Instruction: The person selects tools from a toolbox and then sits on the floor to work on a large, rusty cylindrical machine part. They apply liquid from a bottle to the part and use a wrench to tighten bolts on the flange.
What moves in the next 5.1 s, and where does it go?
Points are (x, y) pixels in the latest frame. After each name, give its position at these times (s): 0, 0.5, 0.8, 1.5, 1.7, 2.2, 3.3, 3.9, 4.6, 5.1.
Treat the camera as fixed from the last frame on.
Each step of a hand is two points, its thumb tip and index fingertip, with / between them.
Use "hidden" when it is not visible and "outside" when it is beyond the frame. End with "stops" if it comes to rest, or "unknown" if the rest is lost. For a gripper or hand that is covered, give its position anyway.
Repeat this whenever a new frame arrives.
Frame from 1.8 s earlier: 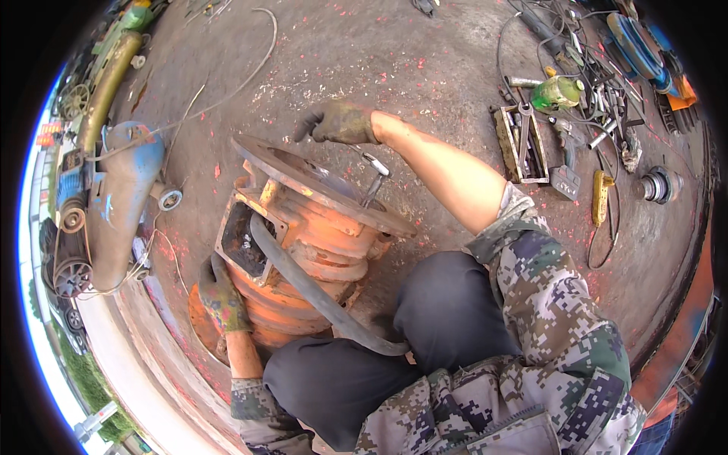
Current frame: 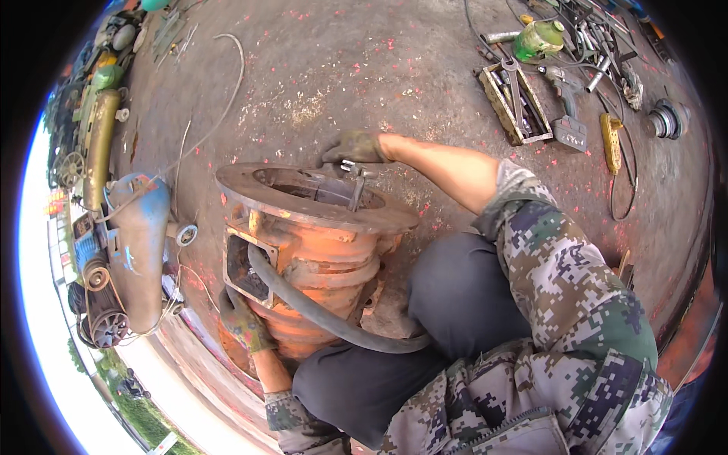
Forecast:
silver adjustable wrench: (350, 166) (306, 151) (389, 175) (359, 165) (412, 181) (345, 155) (413, 193) (385, 175) (333, 161) (400, 197)
dark steel thread tap: (357, 193) (349, 200) (366, 193) (368, 189) (367, 196) (369, 185) (360, 203) (372, 194) (362, 193) (341, 207)
right hand: (328, 162)/(318, 160) (273, 140)/(231, 120) (378, 172)/(369, 172) (337, 171)/(334, 175) (449, 190)/(429, 181) (300, 155)/(286, 157) (455, 214)/(434, 189) (366, 163)/(385, 181) (270, 157)/(271, 155) (437, 213)/(399, 193)

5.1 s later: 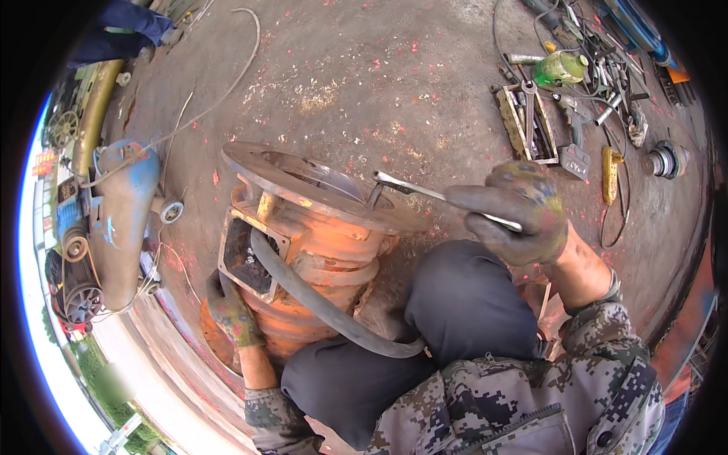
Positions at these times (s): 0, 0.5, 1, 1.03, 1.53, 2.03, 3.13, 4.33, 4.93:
silver adjustable wrench: (438, 196) (393, 178) (363, 164) (359, 162) (406, 182) (436, 201) (349, 148) (416, 193) (376, 187)
dark steel thread tap: (374, 196) (373, 191) (375, 199) (373, 194) (371, 196) (380, 193) (376, 183) (386, 189) (355, 207)
left hand: (219, 272)/(221, 270) (222, 265)/(227, 263) (216, 274)/(218, 271) (217, 271)/(219, 269) (221, 269)/(225, 266) (220, 273)/(221, 267) (227, 254)/(230, 251) (229, 276)/(225, 269) (223, 280)/(220, 274)
right hand: (469, 217)/(441, 192) (382, 164)/(380, 172) (300, 148)/(267, 114) (268, 142)/(243, 118) (416, 178)/(411, 180) (518, 208)/(503, 203) (252, 120)/(263, 113) (446, 217)/(428, 201) (424, 132)/(409, 123)

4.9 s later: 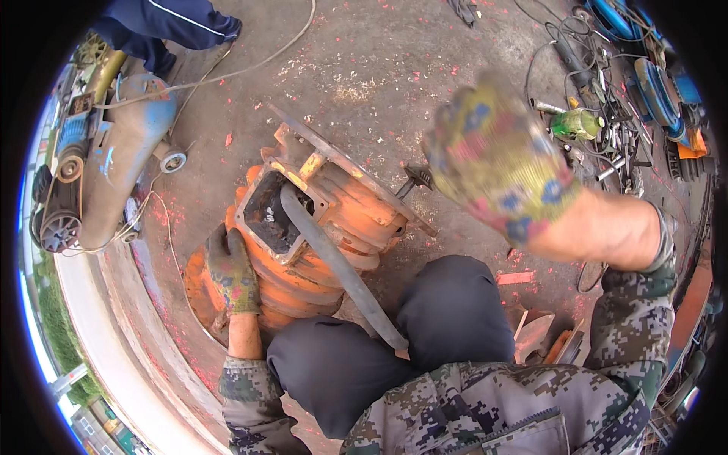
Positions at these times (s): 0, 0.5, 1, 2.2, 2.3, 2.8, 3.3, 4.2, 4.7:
silver adjustable wrench: (430, 177) (428, 130) (436, 152) (448, 161) (435, 133) (452, 168) (479, 176) (509, 216) (511, 231)
dark steel thread tap: (405, 189) (433, 173) (431, 176) (438, 173) (441, 171) (435, 175) (416, 181) (408, 183) (396, 184)
left hand: (238, 224)/(233, 219) (263, 203)/(257, 198) (254, 211)/(247, 206) (257, 210)/(248, 206) (258, 208)/(250, 205) (255, 212)/(244, 209) (241, 217)/(237, 214) (246, 214)/(244, 209) (241, 214)/(240, 209)
right hand: (486, 144)/(476, 133) (398, 100)/(387, 96) (431, 142)/(424, 143) (437, 163)/(438, 158) (410, 115)/(405, 110) (447, 170)/(452, 166) (492, 187)/(500, 180) (516, 226)/(520, 211) (419, 184)/(430, 181)

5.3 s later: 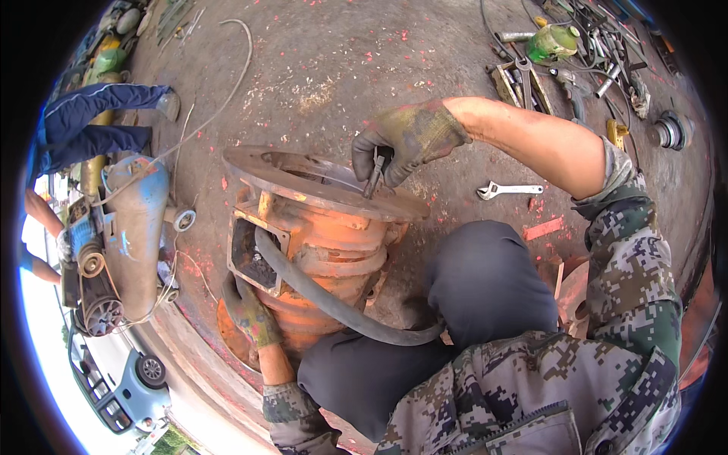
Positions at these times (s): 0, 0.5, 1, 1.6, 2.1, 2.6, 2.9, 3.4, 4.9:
dark steel thread tap: (374, 177) (376, 220) (365, 234) (359, 226) (359, 225) (357, 239) (358, 234) (355, 246) (349, 243)
left hand: (235, 278)/(234, 270) (253, 290)/(238, 276) (260, 309)/(240, 294) (260, 308)/(237, 291) (263, 310)/(236, 292) (264, 313)/(235, 294) (265, 317)/(236, 297) (266, 314)/(233, 296) (262, 314)/(227, 293)
right hand: (371, 186)/(373, 180) (361, 189)/(375, 183) (380, 190)/(373, 187) (378, 184)/(369, 178) (378, 186)/(375, 182) (387, 182)/(369, 180) (387, 181)/(361, 177) (390, 187)/(370, 184) (390, 176)/(375, 176)

